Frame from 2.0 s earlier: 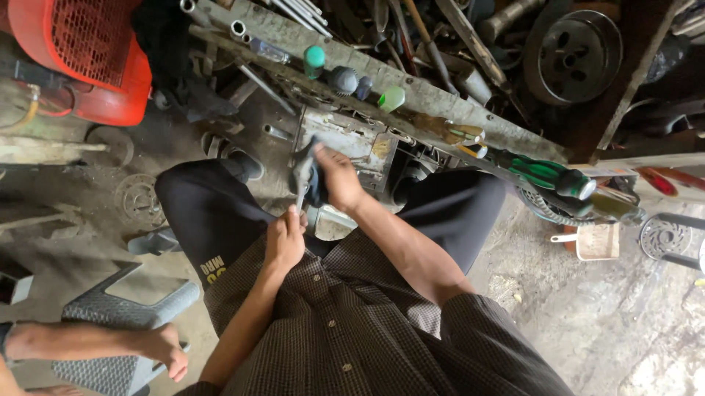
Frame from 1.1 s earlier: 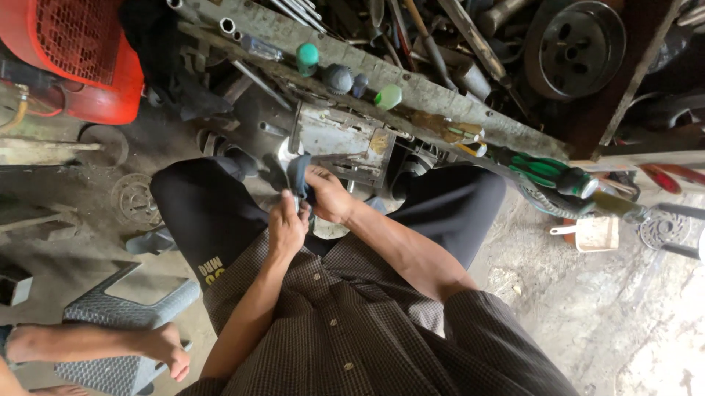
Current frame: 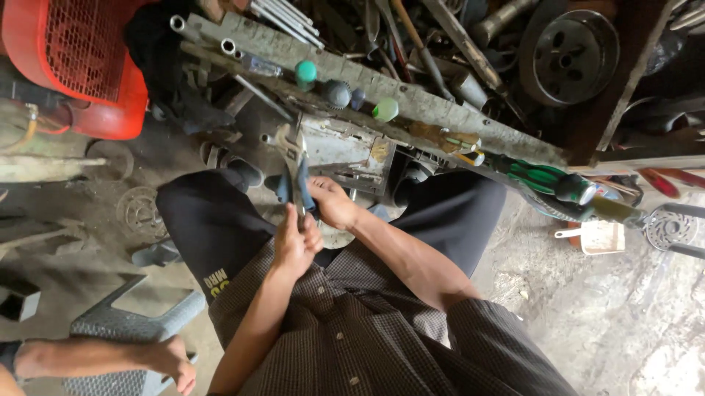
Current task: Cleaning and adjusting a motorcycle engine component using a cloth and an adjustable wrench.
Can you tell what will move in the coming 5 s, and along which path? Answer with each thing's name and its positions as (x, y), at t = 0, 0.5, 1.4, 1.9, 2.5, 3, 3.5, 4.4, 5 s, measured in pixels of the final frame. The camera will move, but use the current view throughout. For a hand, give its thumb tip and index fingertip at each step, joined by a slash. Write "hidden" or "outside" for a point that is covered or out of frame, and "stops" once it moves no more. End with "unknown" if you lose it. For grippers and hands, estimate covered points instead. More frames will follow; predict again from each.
silver adjustable wrench: (296, 181) (291, 182) (277, 188) (275, 191) (266, 186) (245, 183) (259, 186) stops
dark blue cloth: (297, 185) (290, 197) (291, 221) (281, 208) (294, 218) (280, 208) (294, 207) (294, 214) (306, 218)
left hand: (286, 206)/(305, 226) (299, 210)/(301, 233) (265, 185)/(272, 181) (259, 181)/(264, 184) (236, 173)/(245, 175) (253, 178)/(262, 179) (254, 178)/(273, 180) (255, 175)/(271, 177) (249, 174)/(265, 177)
right hand: (302, 180)/(294, 192) (298, 190)/(294, 202) (298, 194)/(303, 207) (283, 201)/(294, 209) (288, 212)/(296, 214) (275, 212)/(286, 208) (289, 203)/(301, 211) (304, 203)/(294, 201) (315, 202)/(303, 201)

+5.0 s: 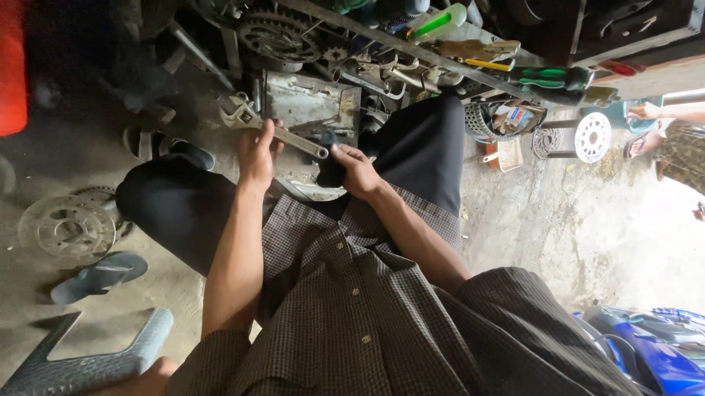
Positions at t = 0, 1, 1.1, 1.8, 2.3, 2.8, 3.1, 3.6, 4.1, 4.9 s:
silver adjustable wrench: (275, 131) (278, 126) (275, 125) (273, 129) (289, 139) (295, 143) (281, 130) (279, 132) (285, 137) (292, 142)
dark blue cloth: (331, 163) (312, 166) (313, 167) (306, 167) (290, 114) (293, 120) (301, 124) (311, 185) (321, 187) (312, 161)
left hand: (266, 121)/(278, 126) (276, 127)/(276, 127) (273, 126)/(272, 123) (273, 129)/(273, 123) (282, 137)/(282, 125) (286, 138)/(289, 129) (280, 134)/(284, 123) (272, 129)/(274, 122) (279, 130)/(287, 128) (289, 135)/(287, 134)
right hand: (340, 144)/(323, 147) (314, 157)/(308, 145) (315, 160)/(309, 151) (309, 163)/(306, 157) (285, 123)/(285, 116) (292, 126)/(289, 119) (302, 147)/(299, 141) (316, 162)/(304, 167) (313, 168)/(309, 176) (306, 151)/(304, 160)

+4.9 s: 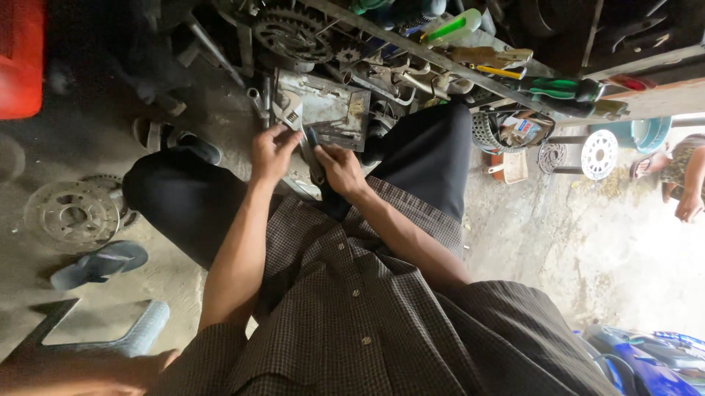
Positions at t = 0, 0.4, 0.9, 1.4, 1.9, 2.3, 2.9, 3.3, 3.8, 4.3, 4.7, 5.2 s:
silver adjustable wrench: (302, 140) (307, 137) (308, 145) (307, 152) (302, 136) (304, 142) (298, 145) (295, 142) (307, 155) (307, 163) (308, 168) (313, 154)
dark blue cloth: (321, 160) (315, 119) (316, 109) (320, 107) (323, 112) (315, 113) (312, 123) (352, 123) (322, 120) (324, 115) (328, 132) (353, 123)
left hand: (299, 133)/(297, 132) (307, 141)/(299, 136) (308, 142)/(307, 129) (313, 145)/(308, 136) (311, 146)/(309, 139) (303, 146)/(303, 135) (296, 148)/(297, 137) (299, 138)/(298, 133) (310, 150)/(317, 147) (309, 149)/(317, 147) (319, 144)/(328, 159) (314, 138)/(315, 163)
right hand: (315, 150)/(312, 158) (326, 115)/(315, 114) (331, 111)/(328, 104) (334, 105)/(329, 92) (320, 134)/(316, 124) (324, 132)/(318, 118) (321, 133)/(322, 121) (384, 114)/(379, 116) (353, 124)/(340, 110) (334, 140)/(339, 98) (334, 142)/(348, 105) (367, 128)/(379, 105)

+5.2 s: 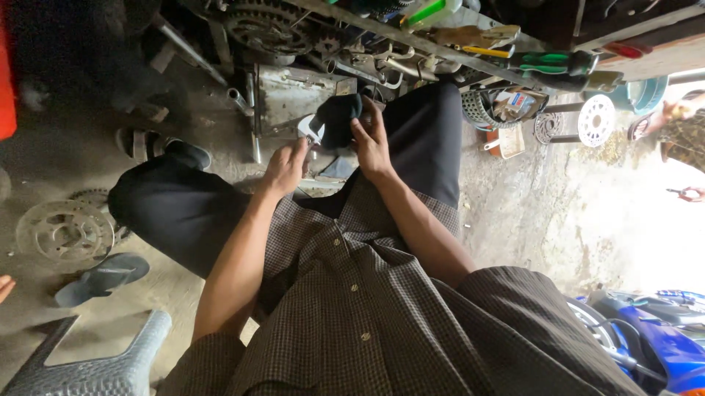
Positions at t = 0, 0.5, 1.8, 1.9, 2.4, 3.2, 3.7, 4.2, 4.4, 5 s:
silver adjustable wrench: (301, 154) (296, 152) (303, 158) (303, 156) (288, 150) (289, 161) (273, 152) (287, 152) (287, 155) (298, 153)
dark blue cloth: (337, 119) (317, 136) (315, 137) (314, 136) (333, 128) (314, 142) (337, 128) (306, 134) (307, 144) (321, 148)
left hand: (299, 139)/(304, 164) (301, 143)/(305, 155) (313, 158)/(303, 155) (312, 157)/(302, 155) (293, 143)/(297, 153) (301, 151)/(301, 157) (278, 136)/(282, 160) (293, 141)/(300, 149) (291, 139)/(294, 147) (311, 153)/(294, 126)
right hand: (351, 122)/(362, 97) (328, 138)/(335, 105) (317, 136)/(313, 137) (321, 128)/(312, 134) (355, 119)/(332, 117) (317, 150)/(322, 122) (351, 125)/(360, 113) (307, 136)/(304, 133) (306, 136)/(304, 136) (322, 138)/(308, 145)

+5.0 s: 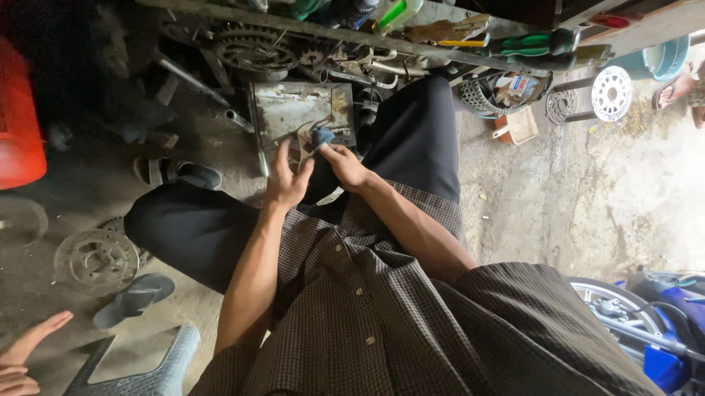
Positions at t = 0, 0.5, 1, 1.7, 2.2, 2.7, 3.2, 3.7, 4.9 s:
silver adjustable wrench: (298, 162) (296, 160) (288, 159) (286, 162) (260, 164) (262, 161) (272, 137) (318, 141) (314, 181)
dark blue cloth: (321, 154) (316, 158) (323, 147) (311, 152) (292, 162) (283, 174) (322, 141) (311, 185) (366, 151)
left hand: (310, 160)/(291, 136) (299, 154)/(290, 132) (286, 150)/(273, 132) (305, 160)/(273, 129) (280, 160)/(257, 136) (281, 153)/(247, 120) (298, 134)/(260, 91) (344, 142)/(319, 95) (317, 189)/(314, 200)
right hand: (320, 144)/(307, 152) (321, 144)/(305, 149) (344, 127)/(319, 131) (315, 150)/(307, 140) (324, 157)/(311, 142) (299, 161)/(289, 143) (336, 115)/(319, 116) (311, 184)/(298, 174) (338, 163)/(337, 146)

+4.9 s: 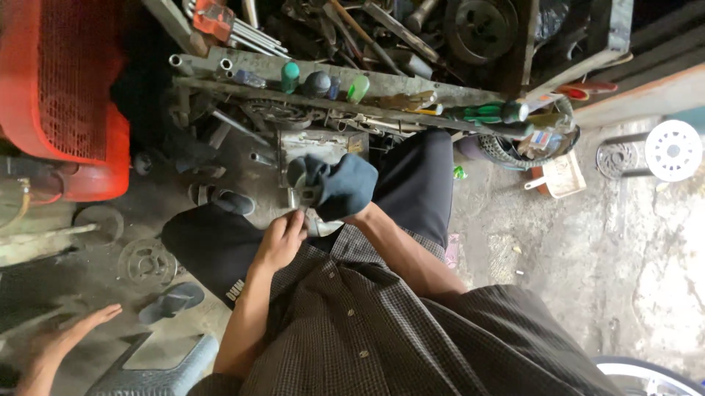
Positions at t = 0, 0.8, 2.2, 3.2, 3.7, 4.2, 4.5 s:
silver adjustable wrench: (302, 209) (293, 219) (295, 202) (282, 203) (297, 217) (292, 220) (298, 209)
dark blue cloth: (336, 185) (324, 187) (329, 173) (315, 182) (327, 189) (317, 189) (330, 190)
left hand: (302, 216)/(303, 225) (287, 228)/(292, 256) (299, 211)/(295, 220) (283, 209)/(274, 215) (300, 224)/(299, 239) (299, 217)/(302, 220) (292, 214)/(304, 235)
right hand: (311, 194)/(309, 179) (306, 200)/(313, 182) (300, 170)/(303, 155) (296, 187)/(295, 162) (303, 201)/(300, 187) (301, 199)/(304, 182) (302, 193)/(307, 182)

